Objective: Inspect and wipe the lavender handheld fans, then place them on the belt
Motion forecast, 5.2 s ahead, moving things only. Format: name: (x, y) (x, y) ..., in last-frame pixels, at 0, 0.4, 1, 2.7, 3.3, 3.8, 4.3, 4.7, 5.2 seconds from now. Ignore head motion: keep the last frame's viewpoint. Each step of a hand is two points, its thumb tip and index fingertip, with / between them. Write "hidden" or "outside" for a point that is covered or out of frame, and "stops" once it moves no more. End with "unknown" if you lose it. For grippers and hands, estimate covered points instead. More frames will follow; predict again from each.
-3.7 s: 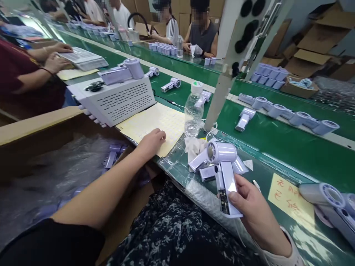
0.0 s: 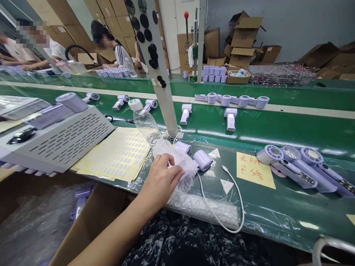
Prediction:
lavender handheld fan: hidden (211, 172) (195, 178) hidden hidden hidden hidden hidden hidden
translucent white wrapping bag: (176, 163) (173, 160) (166, 160) hidden hidden hidden hidden hidden hidden
lavender handheld fan: (231, 118) (231, 118) (231, 118) (231, 118) (249, 118) (204, 120) (202, 166) (181, 150) (174, 155)
lavender handheld fan: (186, 113) (186, 113) (186, 113) (186, 113) (186, 113) (193, 122) (184, 170) (162, 163) (151, 169)
white charging cable: (236, 229) (236, 229) (236, 229) (236, 229) (236, 229) (236, 229) (236, 229) (223, 252) (191, 231)
left hand: (182, 171)/(181, 175) (186, 169)/(184, 173) (192, 188)/(212, 180) unknown

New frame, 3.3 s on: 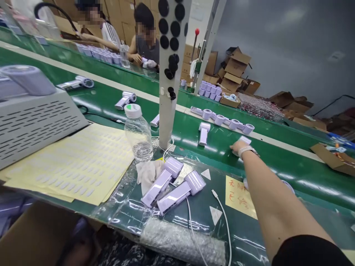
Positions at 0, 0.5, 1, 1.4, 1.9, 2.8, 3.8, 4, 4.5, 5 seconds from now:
lavender handheld fan: (243, 143) (207, 141) (215, 206) (194, 184) (189, 193) (216, 199) (260, 226) (262, 227) (261, 234) (257, 234)
lavender handheld fan: (204, 133) (197, 140) (196, 208) (179, 213) (165, 222) (201, 244) (217, 216) (218, 222) (213, 213) (211, 214)
white charging cable: (230, 240) (230, 240) (230, 240) outside outside outside stops
right hand: (224, 139)/(226, 137) (201, 152)/(203, 154) (215, 189)/(215, 194) (203, 239)/(199, 249) (192, 245)/(187, 262) (228, 206)/(220, 186) (235, 218)/(228, 204) (237, 221)/(229, 206) (238, 219)/(228, 212) (236, 217)/(225, 211)

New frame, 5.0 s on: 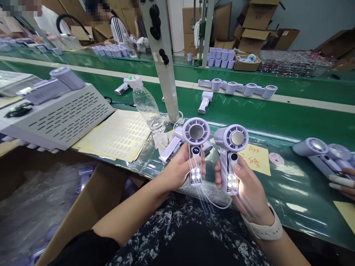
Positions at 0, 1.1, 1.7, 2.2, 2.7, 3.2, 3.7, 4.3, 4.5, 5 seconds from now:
lavender handheld fan: (232, 155) (233, 157) (235, 161) (231, 163) (238, 165) (265, 167) (242, 170) (244, 169) (245, 169) (247, 168)
lavender handheld fan: (195, 148) (194, 148) (198, 151) (199, 151) (204, 159) (235, 141) (213, 166) (200, 166) (197, 166) (188, 166)
left hand: (205, 158)/(202, 153) (205, 166)/(199, 151) (211, 167)/(201, 151) (209, 161)/(200, 151) (210, 168)/(211, 157) (231, 144)/(229, 135) (211, 169)/(207, 153) unknown
right hand: (230, 161)/(222, 160) (233, 159)/(228, 157) (244, 158)/(226, 159) (239, 159)/(227, 160) (244, 158)/(231, 164) (276, 160)/(258, 154) (240, 160)/(231, 154) unknown

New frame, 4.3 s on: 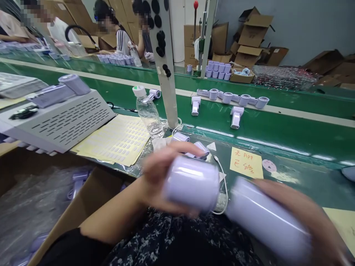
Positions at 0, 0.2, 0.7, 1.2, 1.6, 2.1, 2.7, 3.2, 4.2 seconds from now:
lavender handheld fan: (236, 172) (237, 172) (238, 171) (339, 168) outside hidden hidden hidden hidden
lavender handheld fan: (197, 169) (194, 169) (186, 169) (333, 158) (322, 159) (322, 159) (322, 159) hidden hidden
lavender handheld fan: (236, 117) (236, 117) (236, 117) (236, 117) (248, 113) (215, 102) (186, 144) (176, 142) (176, 140)
lavender handheld fan: (195, 105) (195, 105) (195, 105) (195, 105) (195, 105) (196, 94) (166, 146) (156, 148) (159, 149)
white charging cable: (221, 213) (221, 213) (221, 213) (221, 213) (221, 213) (221, 213) (221, 213) (217, 227) (191, 213)

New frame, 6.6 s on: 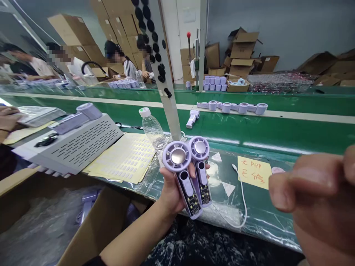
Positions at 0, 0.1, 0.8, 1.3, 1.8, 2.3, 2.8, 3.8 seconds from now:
lavender handheld fan: (201, 167) (189, 162) (138, 173) (159, 181) (154, 194) (158, 197) (152, 189) (210, 166)
lavender handheld fan: (183, 174) (170, 173) (122, 183) (142, 186) (139, 194) (147, 194) (137, 192) (140, 156)
white wiping cloth: hidden hidden (167, 155) (174, 161) (156, 161) (164, 156) (177, 161) (175, 149)
left hand: (160, 169)/(193, 177) (143, 168)/(180, 173) (97, 182)/(138, 184) (121, 179)/(154, 189) (123, 179)/(151, 197) (133, 179)/(156, 201) (115, 186)/(153, 198) (144, 161)/(150, 150)

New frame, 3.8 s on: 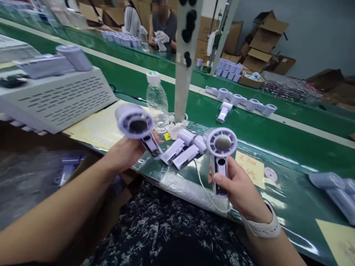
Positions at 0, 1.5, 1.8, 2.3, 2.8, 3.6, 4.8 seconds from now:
lavender handheld fan: (221, 157) (241, 167) (237, 166) (242, 168) (249, 179) (246, 174) (261, 206)
lavender handheld fan: (141, 129) (203, 150) (204, 151) (204, 153) (221, 166) (217, 164) (222, 197)
left hand: (145, 135)/(153, 125) (212, 164)/(208, 156) (213, 164)/(208, 157) (215, 164)/(206, 153) (218, 167)/(213, 156) (219, 168)/(215, 152) (217, 203)/(231, 178)
right hand: (213, 175)/(212, 162) (238, 174)/(230, 165) (238, 173)/(227, 167) (242, 171)/(232, 170) (255, 170)/(242, 167) (258, 171)/(247, 162) (243, 217)/(268, 180)

